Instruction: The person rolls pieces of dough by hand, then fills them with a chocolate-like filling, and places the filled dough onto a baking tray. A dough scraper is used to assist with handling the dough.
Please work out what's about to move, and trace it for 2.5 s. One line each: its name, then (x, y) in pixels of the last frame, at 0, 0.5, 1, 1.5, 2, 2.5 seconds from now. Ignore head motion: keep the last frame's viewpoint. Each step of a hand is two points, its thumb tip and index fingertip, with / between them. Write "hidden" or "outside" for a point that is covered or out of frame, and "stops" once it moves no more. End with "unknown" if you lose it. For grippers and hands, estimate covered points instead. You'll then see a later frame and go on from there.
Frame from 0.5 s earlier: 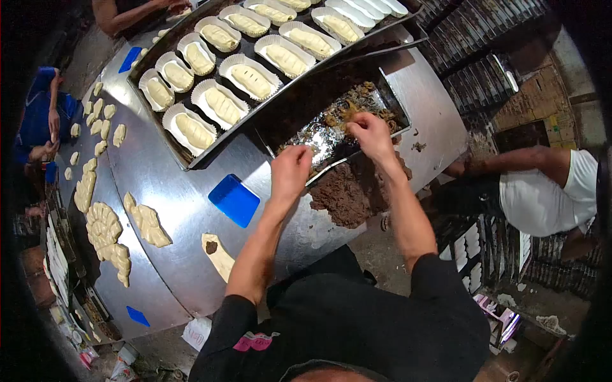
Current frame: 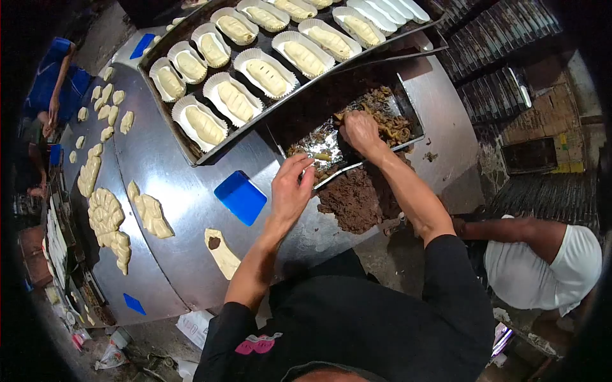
yellow-brown banana slice: (339, 117) (314, 165) (219, 237) (211, 241) stops
left hand: (312, 169)/(310, 160) (308, 167)/(306, 156) (201, 260)/(198, 251) (212, 253)/(205, 246) (202, 283)/(191, 275) (207, 280)/(196, 272)
right hand: (345, 124)/(349, 121) (315, 170)/(320, 170) (225, 242)/(224, 236) (216, 249)/(210, 245) (385, 132)/(386, 128) (368, 107)/(376, 106)

